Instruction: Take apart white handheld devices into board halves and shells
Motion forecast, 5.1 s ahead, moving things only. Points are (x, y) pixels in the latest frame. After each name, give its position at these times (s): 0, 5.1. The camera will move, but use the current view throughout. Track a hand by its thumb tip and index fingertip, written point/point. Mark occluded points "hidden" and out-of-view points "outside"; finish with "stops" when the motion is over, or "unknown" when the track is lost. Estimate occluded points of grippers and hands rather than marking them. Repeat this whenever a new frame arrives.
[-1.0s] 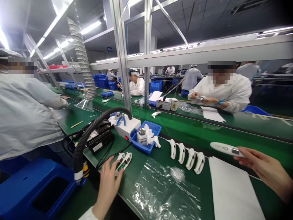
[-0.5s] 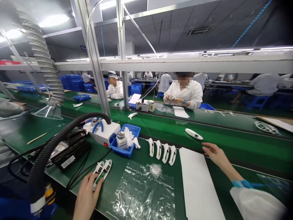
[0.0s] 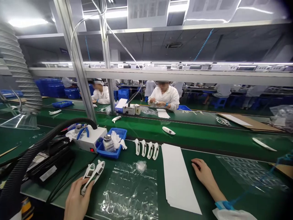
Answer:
white device half with green circuit board: (88, 173) outside
white device half with green circuit board: (95, 175) (132, 154)
white front shell with buttons: (264, 144) outside
left hand: (93, 183)/(90, 181) outside
right hand: (193, 163)/(191, 162) (111, 212)/(110, 219)

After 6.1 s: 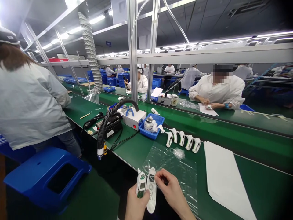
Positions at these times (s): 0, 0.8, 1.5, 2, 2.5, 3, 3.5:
white device half with green circuit board: (141, 184) (140, 186) (102, 184) (97, 176) (98, 172) (103, 193) (105, 193)
white front shell with buttons: (152, 190) (152, 190) (115, 173) (104, 171) (109, 173) (122, 188) (125, 190)
left hand: (150, 189)/(149, 191) (150, 190)/(150, 192) (101, 174)/(110, 177) (94, 167)/(103, 172) (94, 164)/(104, 170) (98, 183)/(109, 182) (106, 182)/(112, 181)
right hand: (155, 175)/(157, 182) (154, 180)/(157, 181) (111, 167)/(112, 175) (105, 161)/(103, 170) (111, 163)/(107, 176) (125, 181)/(116, 185) (129, 185)/(119, 191)

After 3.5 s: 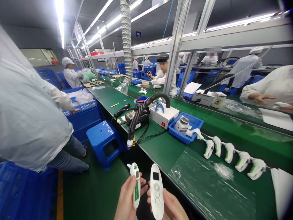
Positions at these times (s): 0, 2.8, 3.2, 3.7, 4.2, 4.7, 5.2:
white device half with green circuit board: (136, 185) outside outside outside outside outside outside
white front shell with buttons: (157, 191) outside outside outside outside outside outside
left hand: (137, 175)/(141, 174) outside (236, 212)/outside (233, 212)/outside (232, 211)/outside outside outside
right hand: (162, 188)/(149, 188) outside outside outside outside outside outside

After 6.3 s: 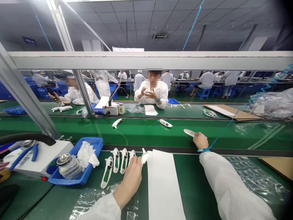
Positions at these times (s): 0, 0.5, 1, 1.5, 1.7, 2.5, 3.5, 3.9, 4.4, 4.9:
white device half with green circuit board: (144, 158) outside outside outside outside outside hidden outside hidden hidden
white front shell with buttons: (191, 133) outside outside outside hidden hidden hidden hidden hidden hidden
left hand: (137, 167)/(142, 163) outside unknown
right hand: (193, 133)/(194, 134) outside outside outside outside outside unknown

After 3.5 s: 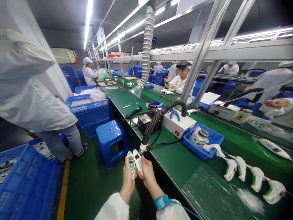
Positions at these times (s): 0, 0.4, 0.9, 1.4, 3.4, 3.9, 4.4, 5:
white device half with green circuit board: (131, 165) (139, 165) (140, 190) (147, 200) hidden hidden outside outside
white front shell with buttons: (138, 163) (147, 166) (164, 198) (171, 207) hidden hidden outside outside
left hand: (129, 156)/(136, 164) (137, 155)/(143, 163) (138, 176)/(146, 184) (150, 187)/(153, 188) unknown
right hand: (141, 153)/(138, 164) (150, 158)/(146, 167) (169, 194)/(158, 194) (178, 206)/(163, 200) outside outside outside outside

